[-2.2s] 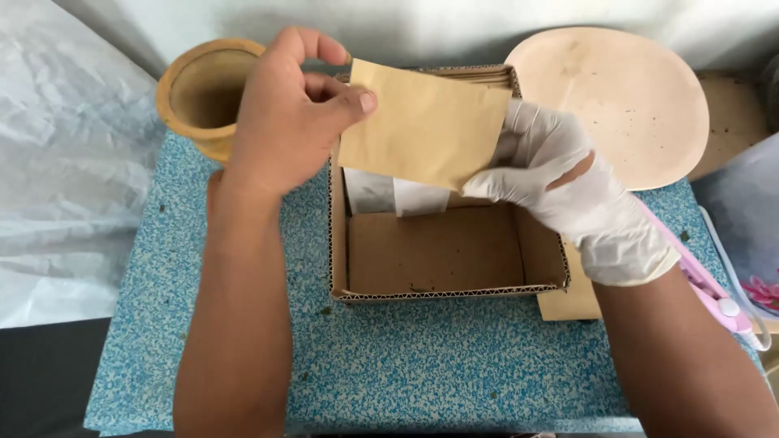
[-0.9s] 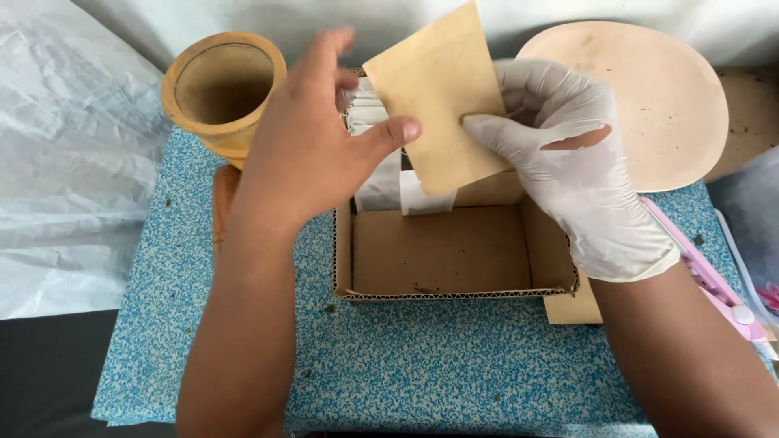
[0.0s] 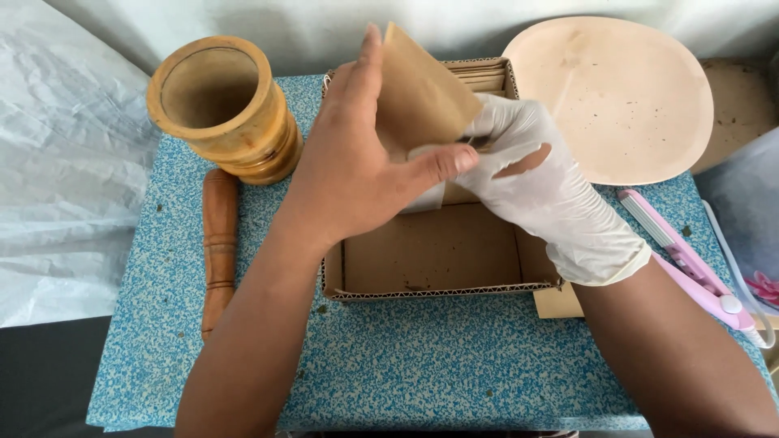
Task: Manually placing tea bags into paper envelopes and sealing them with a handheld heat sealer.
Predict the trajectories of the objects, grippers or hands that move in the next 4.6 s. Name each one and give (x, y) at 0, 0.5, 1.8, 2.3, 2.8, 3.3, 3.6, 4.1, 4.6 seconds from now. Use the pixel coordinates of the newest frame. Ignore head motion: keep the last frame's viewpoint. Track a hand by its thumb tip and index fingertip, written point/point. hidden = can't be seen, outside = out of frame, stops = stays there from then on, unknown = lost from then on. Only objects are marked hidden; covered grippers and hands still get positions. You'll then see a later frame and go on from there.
brown paper envelope: (420, 95) (417, 117) (412, 121) (410, 123) (415, 151) (418, 149) (411, 147) (414, 163) (412, 145)
left hand: (469, 156)/(368, 30) (446, 175)/(416, 44) (442, 173)/(408, 54) (441, 178)/(407, 52) (433, 203)/(411, 157) (436, 195)/(419, 49) (430, 194)/(430, 65) (421, 221)/(453, 115) (421, 217)/(417, 82)
right hand: (414, 158)/(408, 127) (464, 135)/(449, 67) (436, 128)/(455, 51) (427, 135)/(436, 61) (415, 170)/(410, 85) (433, 143)/(432, 44) (446, 176)/(417, 63) (456, 156)/(425, 95) (447, 164)/(417, 70)

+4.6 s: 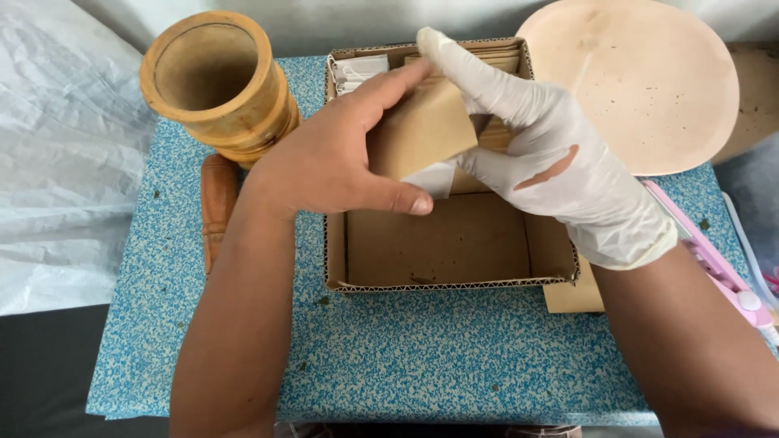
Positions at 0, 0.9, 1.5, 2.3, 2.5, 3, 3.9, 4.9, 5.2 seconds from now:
brown paper envelope: (421, 129) (425, 137) (431, 133) (432, 120) (433, 119) (437, 116) (425, 131) (428, 136) (425, 139)
left hand: (430, 206)/(428, 60) (429, 218)/(436, 82) (443, 217)/(440, 73) (431, 188)/(421, 63) (433, 200)/(419, 59) (423, 196)/(425, 54) (430, 214)/(426, 76) (455, 188)/(433, 73) (454, 190)/(428, 75)
right hand: (457, 150)/(429, 45) (478, 157)/(424, 39) (457, 168)/(459, 7) (448, 123)/outside (446, 115)/outside (446, 110)/outside (471, 118)/outside (480, 139)/outside (472, 145)/outside

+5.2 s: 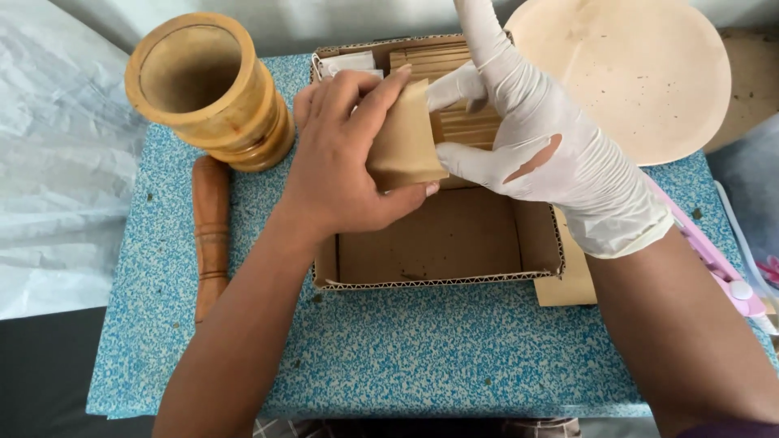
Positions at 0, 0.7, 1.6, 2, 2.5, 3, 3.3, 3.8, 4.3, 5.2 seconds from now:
brown paper envelope: (405, 137) (390, 132) (398, 135) (402, 136) (401, 136) (396, 137) (396, 137) (397, 135) (395, 133) (402, 139)
white tea bag: (419, 183) (419, 183) (450, 91) (471, 75) (459, 78) (443, 82) (443, 76) (439, 75) (432, 71) (442, 69)
left hand: (438, 188)/(407, 73) (428, 202)/(396, 81) (434, 202)/(401, 90) (435, 198)/(397, 92) (438, 197)/(393, 91) (438, 194)/(386, 92) (441, 194)/(388, 96) (443, 193)/(383, 91) (441, 186)/(382, 85) (445, 196)/(390, 93)
right hand: (454, 143)/outside (431, 153)/(435, 12) (475, 76)/(462, 66) (488, 62)/(506, 26) (486, 56)/(500, 28) (456, 76)/(473, 38) (447, 74)/(479, 34) (441, 94)/(465, 28) (430, 99)/(456, 24) (452, 84)/(472, 22)

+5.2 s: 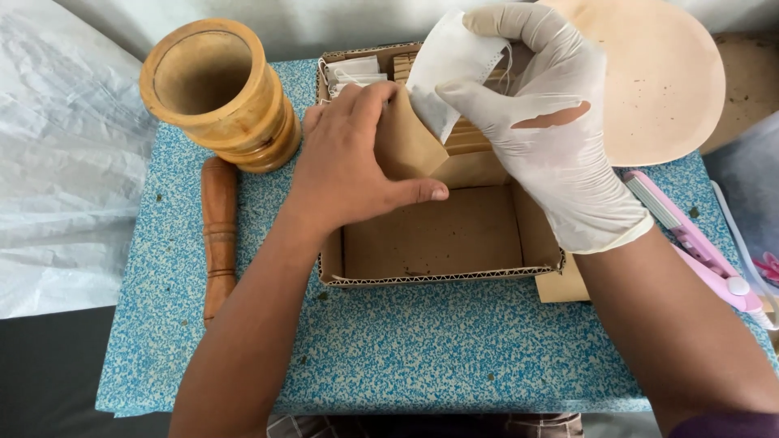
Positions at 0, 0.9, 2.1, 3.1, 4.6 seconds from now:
white tea bag: (448, 71) (427, 82) (426, 85) (431, 113) hidden
right hand: (456, 85)/(476, 27) (457, 74)/(450, 58) (436, 99)/(443, 81) (442, 106)/(439, 64) (437, 113)/(426, 71)

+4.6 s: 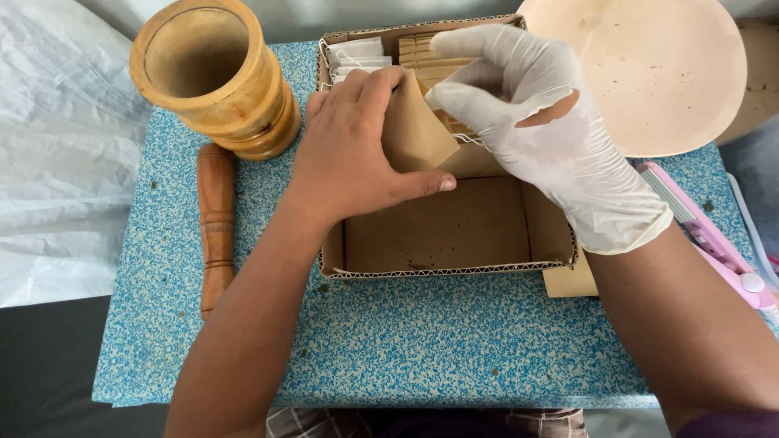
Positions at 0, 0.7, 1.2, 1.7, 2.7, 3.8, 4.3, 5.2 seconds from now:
brown paper envelope: (415, 125) (414, 128) (411, 130) (412, 118) (411, 120) (406, 122) (408, 132) (435, 143)
left hand: (454, 186)/(404, 79) (454, 186)/(406, 82) (452, 184)/(404, 80) (448, 172)/(394, 72) (450, 172)/(393, 73) (450, 173)/(394, 71) (446, 165)/(388, 43) (399, 114)/(405, 94)
right hand: (448, 97)/(436, 51) (441, 100)/(424, 47) (429, 110)/(413, 54) (458, 82)/(449, 35) (447, 97)/(437, 33) (430, 130)/(425, 30) (447, 119)/(433, 19) (458, 96)/(425, 42)

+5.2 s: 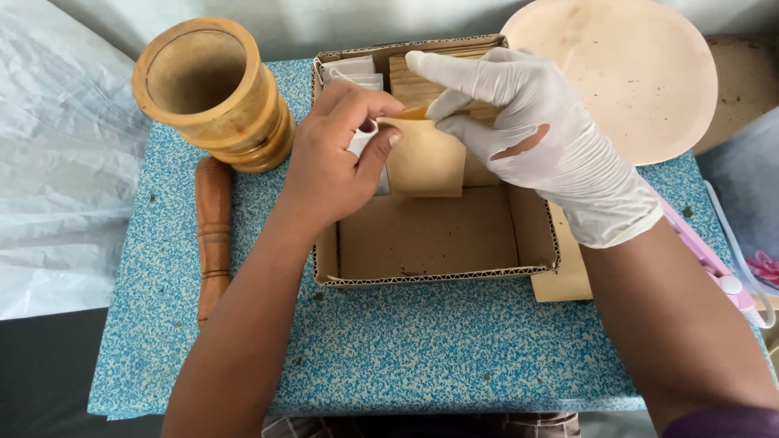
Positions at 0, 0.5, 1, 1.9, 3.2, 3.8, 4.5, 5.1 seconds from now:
brown paper envelope: (426, 156) (423, 158) (424, 164) (407, 161) (433, 165) (437, 165) (430, 156) (425, 149)
left hand: (391, 129)/(397, 111) (414, 157)/(404, 106) (412, 157)/(401, 102) (406, 151)/(391, 100) (419, 161)/(408, 118) (430, 150)/(409, 93) (628, 191)/(615, 46) (630, 258)/(644, 208)
right hand: (447, 112)/(414, 64) (450, 108)/(411, 69) (447, 123)/(422, 75) (427, 122)/(413, 78) (454, 132)/(447, 70) (463, 135)/(449, 68) (600, 114)/(597, 45) (652, 250)/(689, 246)

